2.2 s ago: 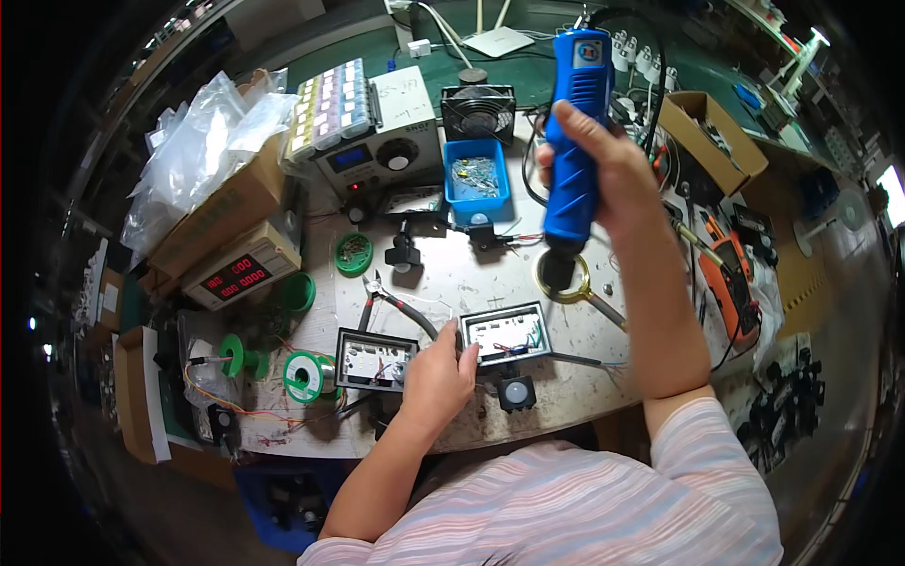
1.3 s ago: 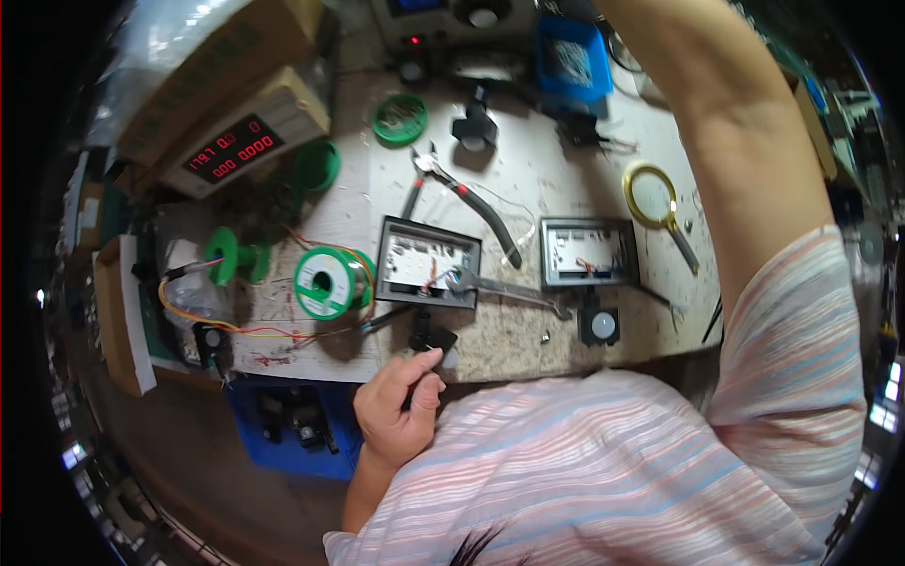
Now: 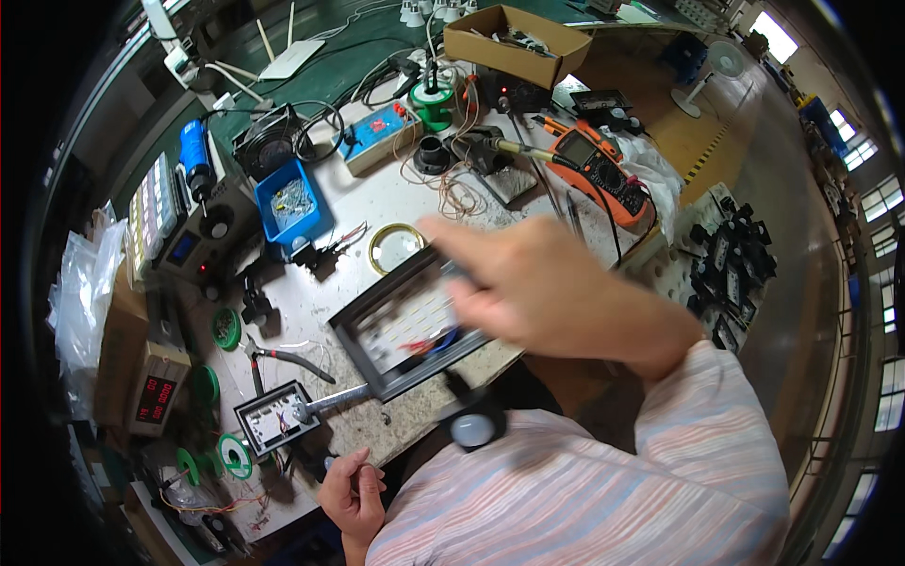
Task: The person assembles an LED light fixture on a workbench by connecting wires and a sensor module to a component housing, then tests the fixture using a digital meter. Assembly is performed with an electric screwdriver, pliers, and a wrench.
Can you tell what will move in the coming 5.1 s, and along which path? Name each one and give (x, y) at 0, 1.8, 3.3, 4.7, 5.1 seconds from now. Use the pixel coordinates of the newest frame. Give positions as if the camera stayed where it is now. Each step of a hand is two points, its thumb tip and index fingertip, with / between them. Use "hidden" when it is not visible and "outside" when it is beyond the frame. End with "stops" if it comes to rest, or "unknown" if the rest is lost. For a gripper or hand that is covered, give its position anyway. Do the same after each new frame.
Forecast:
black LED light fixture with sensor: (277, 419) (275, 410) (335, 401) (339, 399) (345, 391)
steel open-end wrench: (344, 398) (344, 398) (393, 319) (410, 323) (410, 323)
left hand: (364, 466)/(363, 452) (259, 420)/(239, 412) (314, 412)/(295, 395) (362, 443)/(334, 417) (352, 414)/(324, 399)

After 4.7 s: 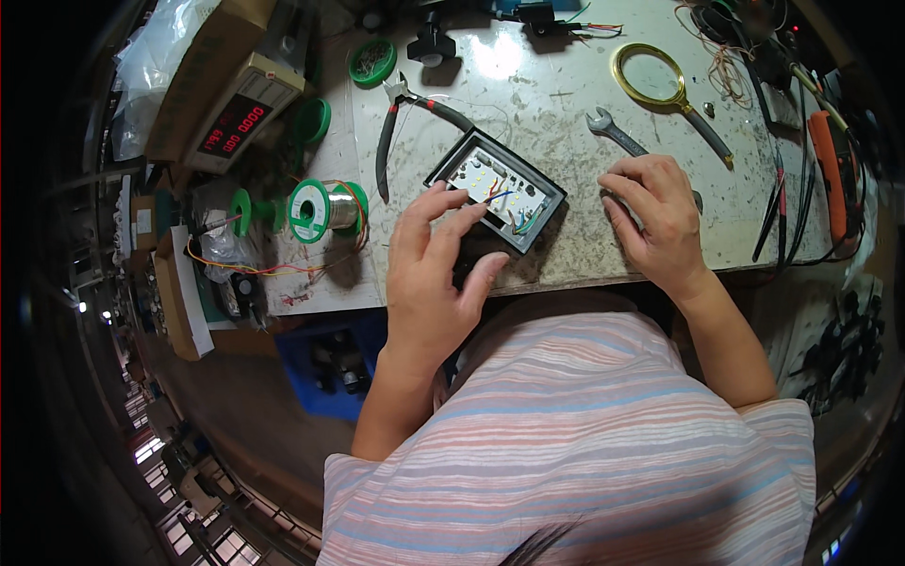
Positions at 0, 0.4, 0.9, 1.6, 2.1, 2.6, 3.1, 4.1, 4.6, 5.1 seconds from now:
black LED light fixture with sensor: (499, 191) (512, 186) (509, 190) (502, 191) (505, 191) (509, 199) (529, 233) (528, 315) (515, 320) (519, 321)
steel open-end wrench: (635, 150) (635, 150) (635, 150) (635, 150) (635, 150) (645, 160) (642, 162) (548, 369) (529, 362) (531, 353)
left hand: (493, 258)/(482, 209) (501, 218)/(478, 182) (495, 200)/(487, 192) (481, 216)/(472, 207) (471, 244)/(441, 211) (495, 258)/(472, 233) (502, 274)/(511, 261) (506, 356)/(504, 349) (506, 358)/(504, 347) (511, 359)/(498, 341)
right hand: (613, 202)/(609, 184) (597, 217)/(584, 193) (545, 255)/(525, 240) (544, 260)/(537, 237) (541, 228)/(535, 212) (645, 167)/(645, 143) (657, 186)/(657, 170) (586, 394)/(564, 362) (569, 372)/(573, 369) (564, 382)/(558, 365)

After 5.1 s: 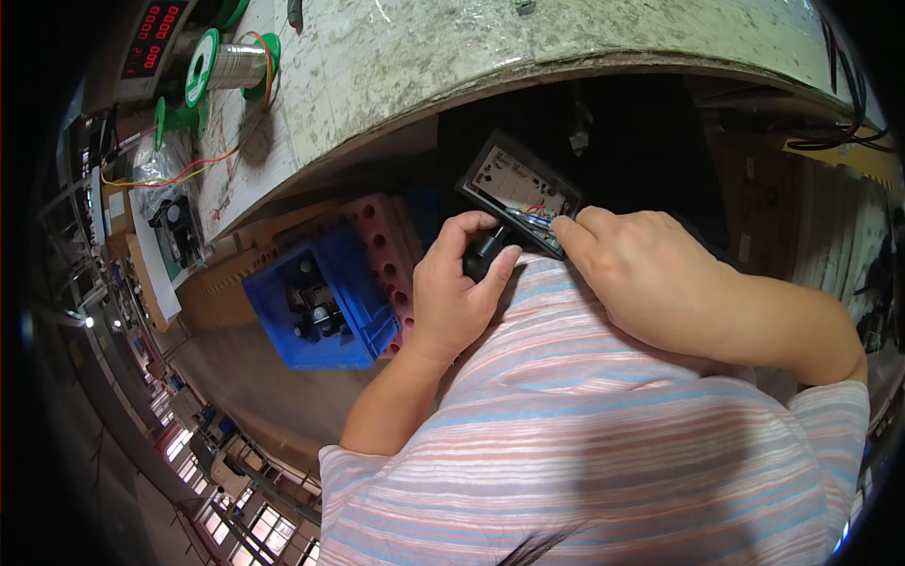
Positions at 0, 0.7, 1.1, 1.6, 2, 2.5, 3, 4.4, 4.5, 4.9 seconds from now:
black LED light fixture with sensor: (519, 192) (495, 178) (495, 197) (486, 199) (482, 200) (477, 200) (471, 202) stops
steel open-end wrench: (540, 226) (522, 215) (520, 228) (498, 222) (498, 221) (491, 222) (487, 221) (492, 232) stops
left hand: (513, 252)/(490, 225) (447, 224)/(485, 229) (451, 227)/(494, 229) (498, 271)/(458, 234) (441, 245)/(473, 252) (487, 271)/(459, 244) (446, 243)/(465, 242) (471, 271)/(456, 263) (436, 258)/(465, 269) (474, 275)/(441, 246)
right hand: (597, 278)/(585, 251) (588, 260)/(554, 211) (577, 257)/(539, 222) (555, 238)/(520, 213) (548, 233)/(519, 218) (546, 231)/(509, 223) (536, 239)/(505, 226) (539, 241)/(515, 235) stops

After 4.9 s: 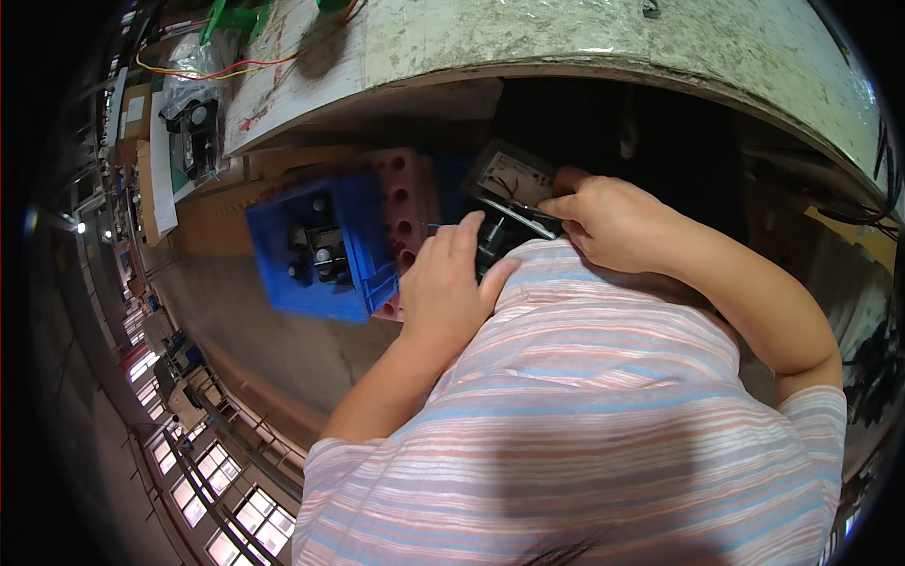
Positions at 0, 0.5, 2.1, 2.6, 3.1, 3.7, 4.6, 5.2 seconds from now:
left hand: (502, 252)/(476, 215) (459, 226)/(495, 233) (473, 273)/(497, 227) (481, 260)/(495, 221) (479, 253)/(487, 215) (492, 260)/(465, 222) (497, 271)/(464, 219) (486, 273)/(457, 224)
right hand: (572, 231)/(546, 222) (569, 238)/(543, 225) (571, 243)/(554, 225) (579, 234)/(568, 227) (558, 249)/(551, 237) (561, 245)/(546, 224) stops

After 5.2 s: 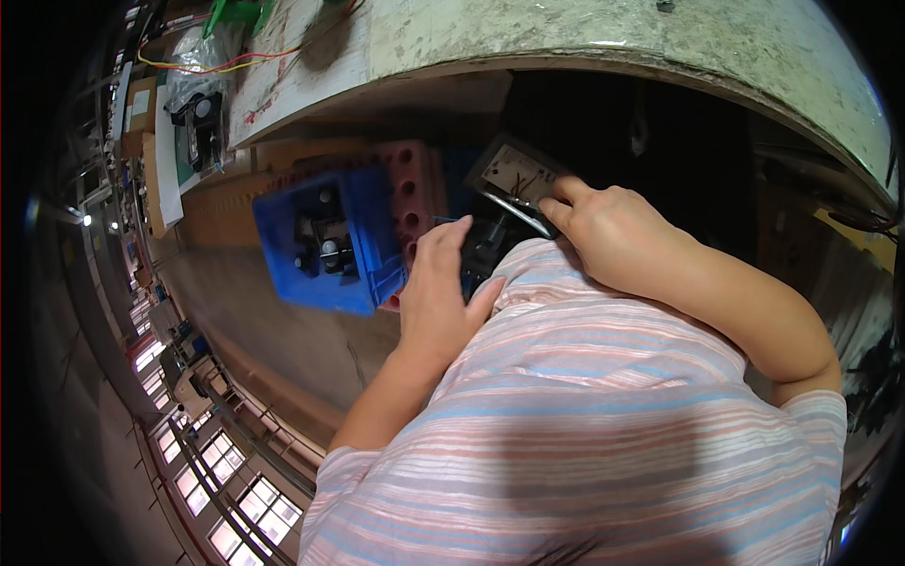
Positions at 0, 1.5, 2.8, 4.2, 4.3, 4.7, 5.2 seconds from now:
left hand: (493, 268)/(465, 217) (498, 258)/(452, 205) (461, 227)/(484, 229) (452, 226)/(493, 240) (472, 252)/(473, 231) (451, 227)/(493, 240) (496, 265)/(476, 227)

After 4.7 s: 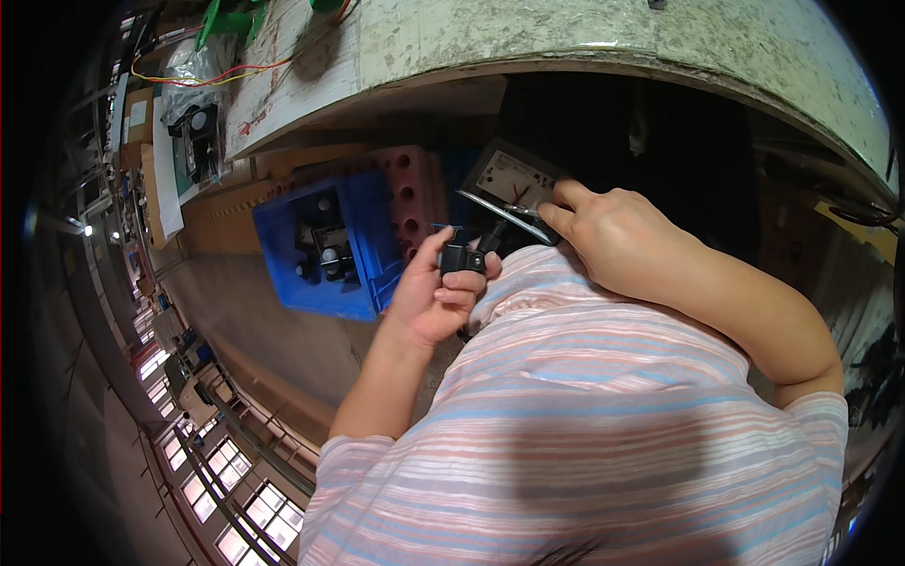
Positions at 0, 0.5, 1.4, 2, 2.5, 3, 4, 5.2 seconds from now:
left hand: (450, 232)/(493, 244) (497, 269)/(475, 232) (467, 233)/(479, 225) (467, 230)/(500, 234) (502, 266)/(479, 228) (502, 262)/(480, 231) (463, 229)/(500, 238) (487, 250)/(473, 225)

